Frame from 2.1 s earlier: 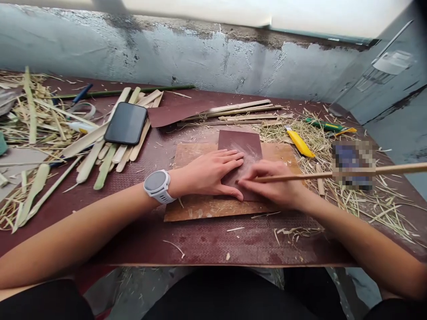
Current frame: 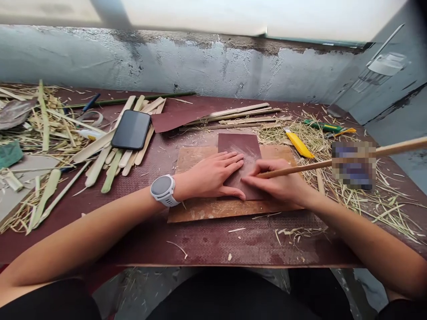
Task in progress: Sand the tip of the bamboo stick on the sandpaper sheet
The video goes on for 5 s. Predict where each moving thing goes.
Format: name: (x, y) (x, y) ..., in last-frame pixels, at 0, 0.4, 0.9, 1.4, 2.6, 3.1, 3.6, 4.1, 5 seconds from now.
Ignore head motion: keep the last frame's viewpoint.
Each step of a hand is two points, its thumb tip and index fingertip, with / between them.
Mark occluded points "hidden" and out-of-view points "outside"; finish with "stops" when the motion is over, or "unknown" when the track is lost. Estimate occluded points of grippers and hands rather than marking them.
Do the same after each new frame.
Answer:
long thin bamboo stick: (327, 164) (325, 165) (323, 202) (322, 211) (321, 242) (330, 219) (317, 237) (329, 213) (328, 210)
right hand: (245, 180)/(252, 184) (246, 179)/(254, 183) (249, 195)/(249, 186) (255, 186)/(247, 184) (249, 184)/(249, 186) (254, 176)/(254, 177) (248, 187)/(248, 189) (255, 173)/(253, 173) (254, 173)/(252, 171)

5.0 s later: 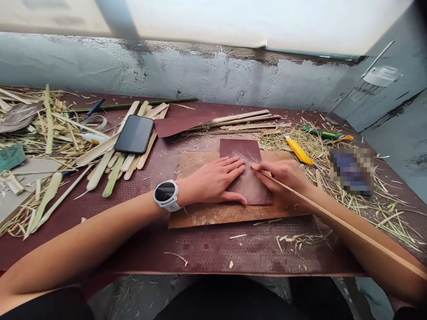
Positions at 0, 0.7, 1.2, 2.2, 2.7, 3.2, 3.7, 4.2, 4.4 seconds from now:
long thin bamboo stick: (330, 216) (324, 232) (329, 226) (330, 234) (334, 218) (327, 228) (333, 195) (329, 223) (332, 186)
right hand: (255, 177)/(253, 176) (253, 182)/(255, 184) (254, 180)/(256, 183) (254, 182)/(254, 184) (254, 180)/(254, 183) (250, 192)/(252, 194) (254, 180)/(254, 181) (254, 181)/(255, 184) (255, 170)/(256, 170)

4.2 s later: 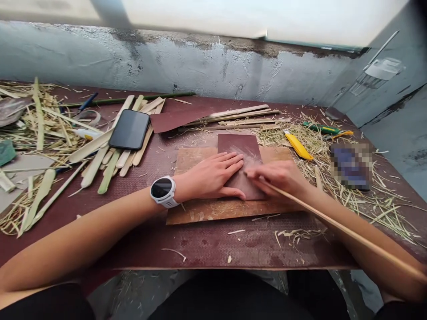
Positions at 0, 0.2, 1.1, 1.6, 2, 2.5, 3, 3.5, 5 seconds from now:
long thin bamboo stick: (326, 218) (329, 181) (323, 168) (324, 104) (306, 102) (284, 114) (286, 116) (327, 149) (338, 169)
left hand: (243, 202)/(242, 164) (244, 202)/(243, 164) (242, 172)/(241, 169) (250, 197)/(244, 196) (253, 205)/(242, 204) (250, 208)/(249, 212) (246, 203)/(248, 204) (246, 183)/(247, 180) (245, 196)/(240, 163)
right hand: (252, 178)/(252, 181) (253, 166)/(254, 167) (260, 172)/(253, 163) (258, 172)/(258, 175) (252, 181)/(257, 182) (250, 183)/(255, 187) (251, 182)/(253, 182) (263, 168)/(261, 173) (257, 180)/(253, 171)

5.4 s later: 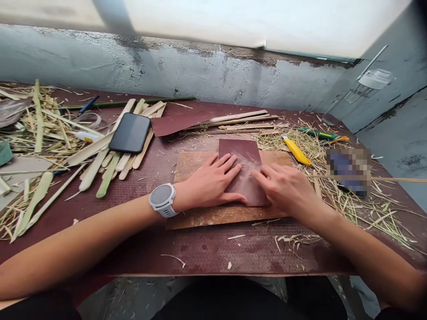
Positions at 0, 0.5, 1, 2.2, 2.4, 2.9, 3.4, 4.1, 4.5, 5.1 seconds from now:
long thin bamboo stick: (340, 177) (335, 180) (334, 176) (333, 177) (336, 173) (335, 178) (328, 178) (336, 178) (331, 175) (341, 170)
right hand: (264, 179)/(259, 179) (257, 184)/(250, 178) (259, 181)/(248, 175) (257, 184)/(246, 178) (261, 178)/(248, 171) (258, 183)/(246, 176) (253, 193)/(242, 187) (260, 181)/(251, 177) (257, 185)/(247, 179) (266, 174)/(258, 169)

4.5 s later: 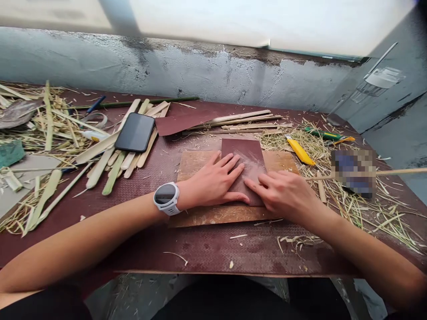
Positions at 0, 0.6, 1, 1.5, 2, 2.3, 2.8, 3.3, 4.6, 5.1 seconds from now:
long thin bamboo stick: (335, 176) (345, 170) (343, 174) (336, 178) (334, 175) (336, 175) (338, 171) (342, 176) (327, 177) (337, 173)
right hand: (259, 186)/(249, 179) (268, 175)/(260, 169) (268, 174)/(259, 169) (257, 188)/(252, 182) (257, 188)/(247, 182) (258, 187)/(251, 181) (260, 181)/(254, 176) (270, 174)/(263, 170) (262, 168)/(259, 164) (259, 173)/(260, 173)

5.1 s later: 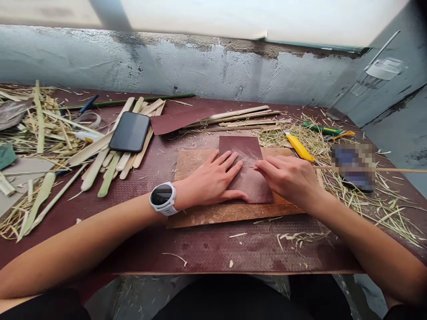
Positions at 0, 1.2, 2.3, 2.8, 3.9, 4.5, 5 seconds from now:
long thin bamboo stick: (339, 169) (333, 170) (332, 185) (336, 176) (338, 176) (336, 173) (334, 181)
right hand: (258, 171)/(259, 170) (265, 186)/(265, 188) (257, 187)/(252, 188) (254, 180)/(249, 179) (263, 173)/(255, 171) (264, 176)/(259, 174) (262, 186)/(256, 185)

